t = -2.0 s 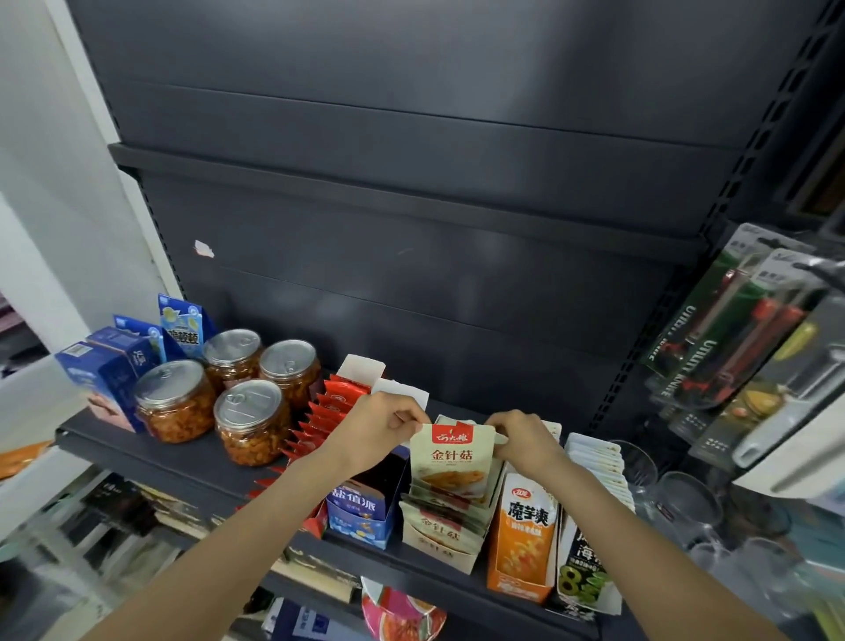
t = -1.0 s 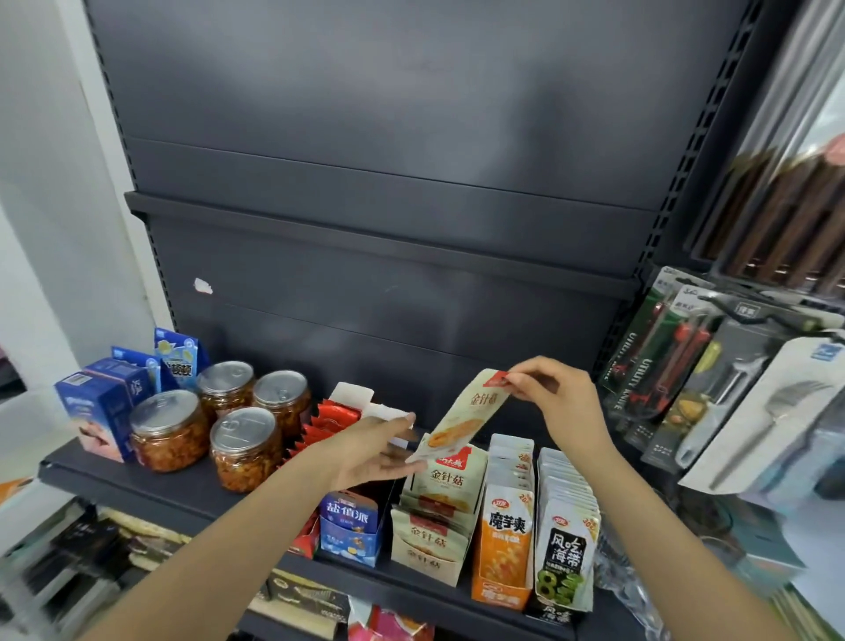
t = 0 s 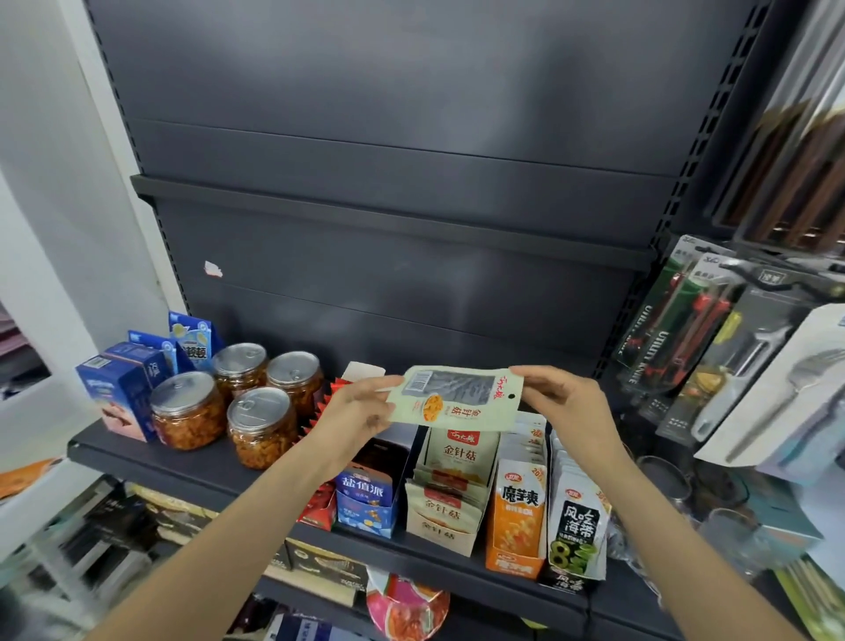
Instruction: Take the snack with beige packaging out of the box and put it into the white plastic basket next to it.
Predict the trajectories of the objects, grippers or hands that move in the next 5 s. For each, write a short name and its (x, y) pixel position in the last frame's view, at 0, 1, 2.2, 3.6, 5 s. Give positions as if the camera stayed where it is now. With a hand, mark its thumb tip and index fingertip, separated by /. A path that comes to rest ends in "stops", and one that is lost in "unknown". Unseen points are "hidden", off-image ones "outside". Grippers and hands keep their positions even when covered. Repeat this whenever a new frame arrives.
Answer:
beige enoki snack packet: (456, 398) (465, 444) (462, 454) (462, 454) hidden
beige enoki snack packet: hidden hidden (432, 415) (463, 399) (459, 453)
left hand: (390, 413)/(407, 383) (423, 459)/(434, 459) (409, 378)/(422, 378) (411, 410)/(422, 389) (419, 452)/(429, 454)
right hand: (521, 389)/(508, 374) (496, 428)/(490, 428) (481, 377)/(472, 363) (521, 392)/(508, 383) (475, 437)/(470, 410)

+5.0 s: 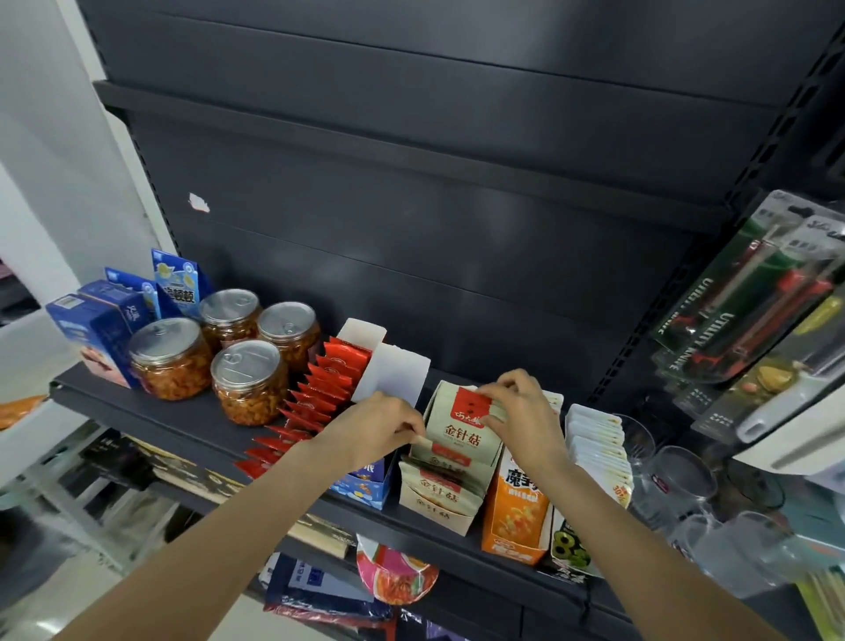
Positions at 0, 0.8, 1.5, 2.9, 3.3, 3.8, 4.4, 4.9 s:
beige enoki snack packet: hidden (451, 417) (476, 367) (478, 363) (487, 408) (466, 433) (462, 429) (459, 434)
left hand: (417, 428)/(428, 431) (420, 370)/(428, 373) (438, 354)/(453, 359) (400, 360)/(422, 368) (400, 408)/(407, 392) (425, 466)/(432, 448) (428, 464)/(436, 441) (422, 457)/(432, 440)
right hand: (481, 415)/(477, 384) (489, 370)/(478, 353) (500, 335)/(499, 346) (553, 355)/(541, 348) (543, 393)/(536, 396) (490, 419)/(485, 403) (492, 407)/(492, 400) (480, 431)/(476, 404)

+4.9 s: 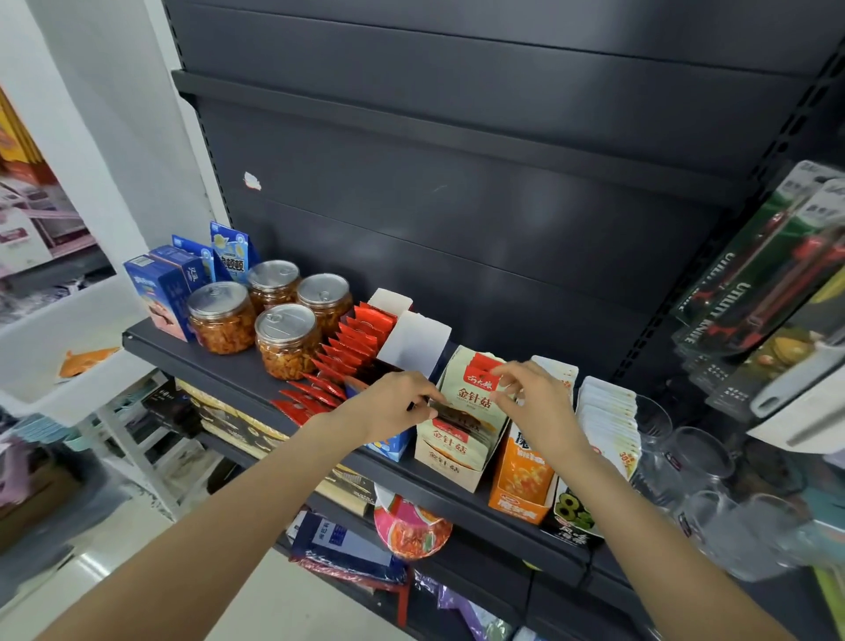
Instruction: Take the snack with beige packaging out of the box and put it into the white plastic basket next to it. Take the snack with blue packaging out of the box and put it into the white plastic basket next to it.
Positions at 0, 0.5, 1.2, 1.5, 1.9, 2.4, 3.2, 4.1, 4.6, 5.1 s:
beige enoki snack packet with torn top: hidden (472, 404) (516, 348) (505, 340) (438, 322) (189, 311) (21, 324) (90, 363) stops
left hand: (435, 408)/(446, 396) (435, 412)/(439, 397) (441, 341)/(444, 346) (431, 321)/(444, 333) (356, 322)/(365, 311) (96, 296)/(94, 300) outside (42, 350)/(46, 350) (1, 327)/(13, 334) (24, 351)/(38, 361)
right hand: (491, 388)/(489, 364) (502, 373)/(492, 370) (587, 342)/(581, 340) (578, 342)/(579, 347) (500, 326)/(492, 323) (244, 296)/(238, 295) (62, 306)/(53, 302) (113, 337)/(112, 343) (69, 319)/(74, 329) (86, 367)/(94, 375)

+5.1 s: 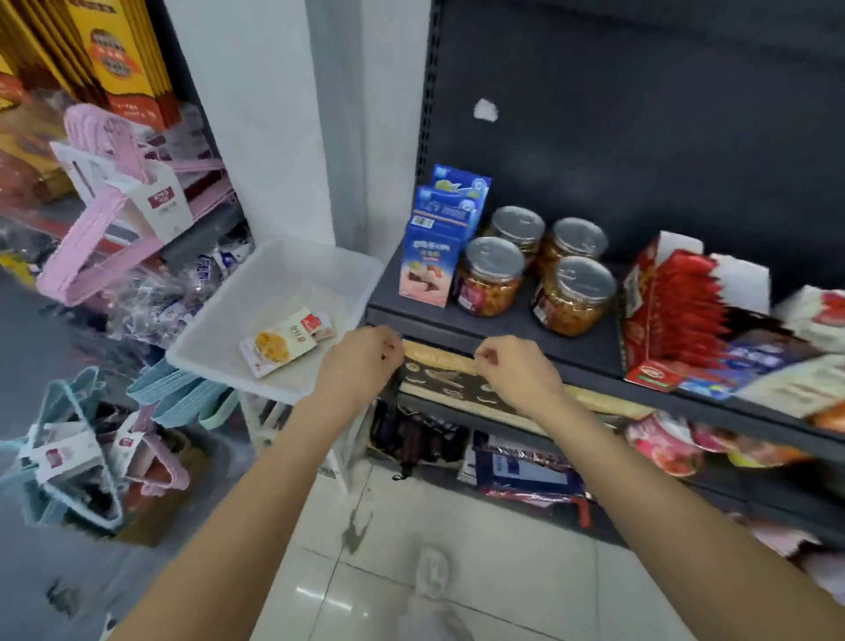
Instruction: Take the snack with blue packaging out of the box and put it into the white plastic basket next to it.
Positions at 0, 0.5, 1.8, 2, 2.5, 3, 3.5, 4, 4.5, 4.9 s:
left hand: (399, 341)/(397, 349) (734, 370)/(733, 366) (829, 347)/(790, 324) (833, 336)/(813, 312) (817, 320)/(814, 297) outside/(832, 284) outside outside outside (808, 319)/(813, 285)
right hand: (481, 351)/(472, 357) (829, 427)/(807, 440) outside outside outside outside outside outside outside outside

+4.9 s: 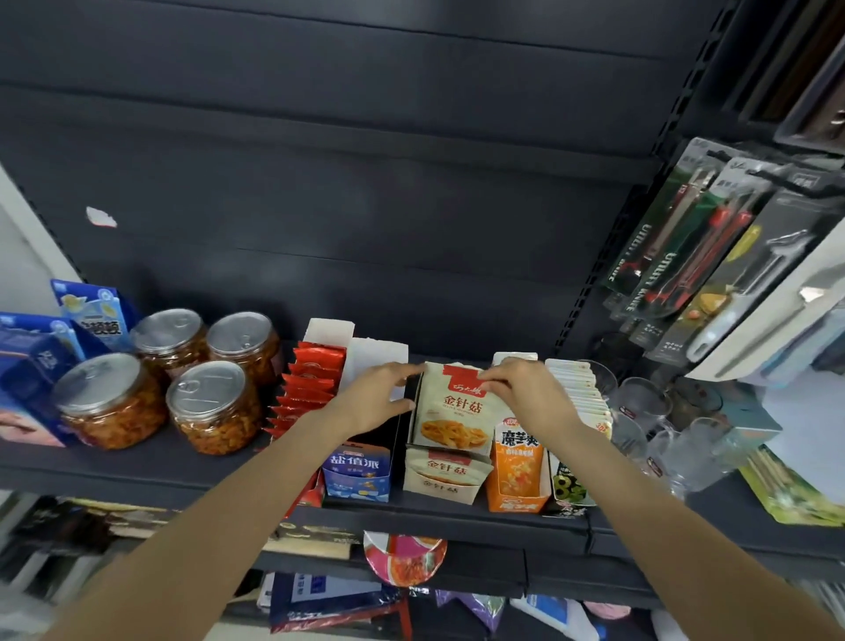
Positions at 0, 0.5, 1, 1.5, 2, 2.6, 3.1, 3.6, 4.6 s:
beige enoki snack packet: (457, 411) (452, 402) (452, 402) (452, 416) (453, 439) (453, 439) (453, 439) hidden hidden
beige enoki snack packet: hidden hidden (448, 435) (452, 405) (477, 350) (456, 361) (453, 375) (482, 400) (452, 407)
left hand: (413, 401)/(424, 360) (423, 417)/(429, 399) (420, 411)/(429, 409) (429, 360)/(438, 359) (393, 345)/(414, 369) (376, 371)/(392, 310) (372, 388)/(386, 335) (392, 387)/(400, 381) (426, 444)/(433, 426)
right hand: (481, 379)/(475, 372) (470, 385)/(471, 366) (470, 382)/(471, 371) (462, 372)/(448, 354) (521, 336)/(513, 329) (526, 369)/(514, 341) (535, 378)/(517, 345) (525, 374)/(515, 372) (466, 386)/(471, 363)

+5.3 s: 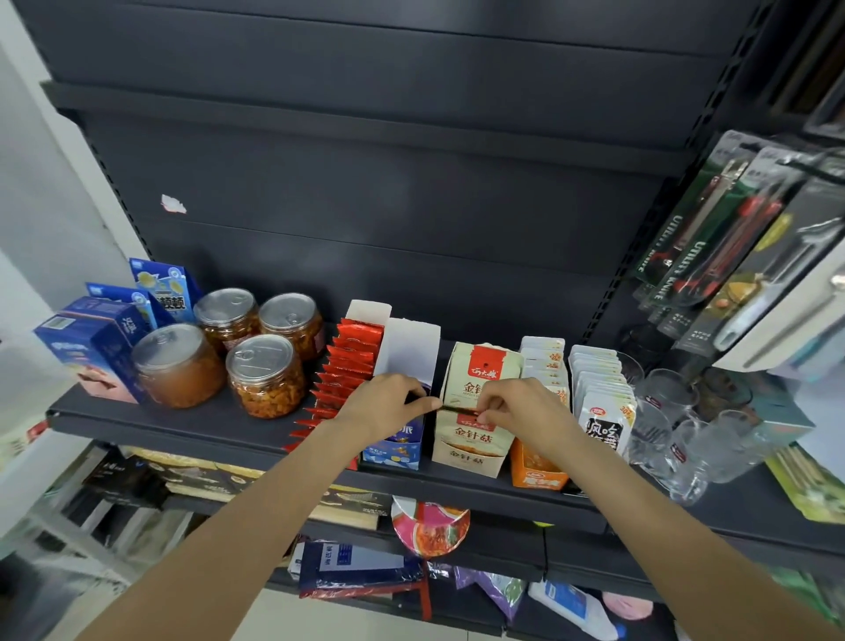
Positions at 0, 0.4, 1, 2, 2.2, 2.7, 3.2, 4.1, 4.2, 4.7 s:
beige enoki snack packet: (473, 435) (504, 349) (504, 330) (490, 353) (496, 346) (493, 385) (480, 385) (480, 394) stops
beige enoki snack packet: hidden hidden hidden hidden hidden hidden hidden (502, 363) (506, 346) (492, 340)
left hand: (439, 398)/(427, 399) (440, 341)/(444, 347) (445, 355)/(449, 291) (421, 354)/(436, 342) (424, 342)/(441, 342) (444, 406)/(429, 376) (448, 408)/(429, 385) (436, 362)/(445, 358) (437, 348)/(447, 352) (422, 355)/(438, 337)
right hand: (479, 412)/(473, 409) (550, 317)/(543, 317) (564, 346)/(562, 310) (564, 354)/(546, 323) (548, 345)/(537, 339) (513, 366)/(508, 358) (494, 365)/(485, 351) (532, 338)/(528, 343) (543, 323)/(538, 328) (570, 337)/(558, 323)

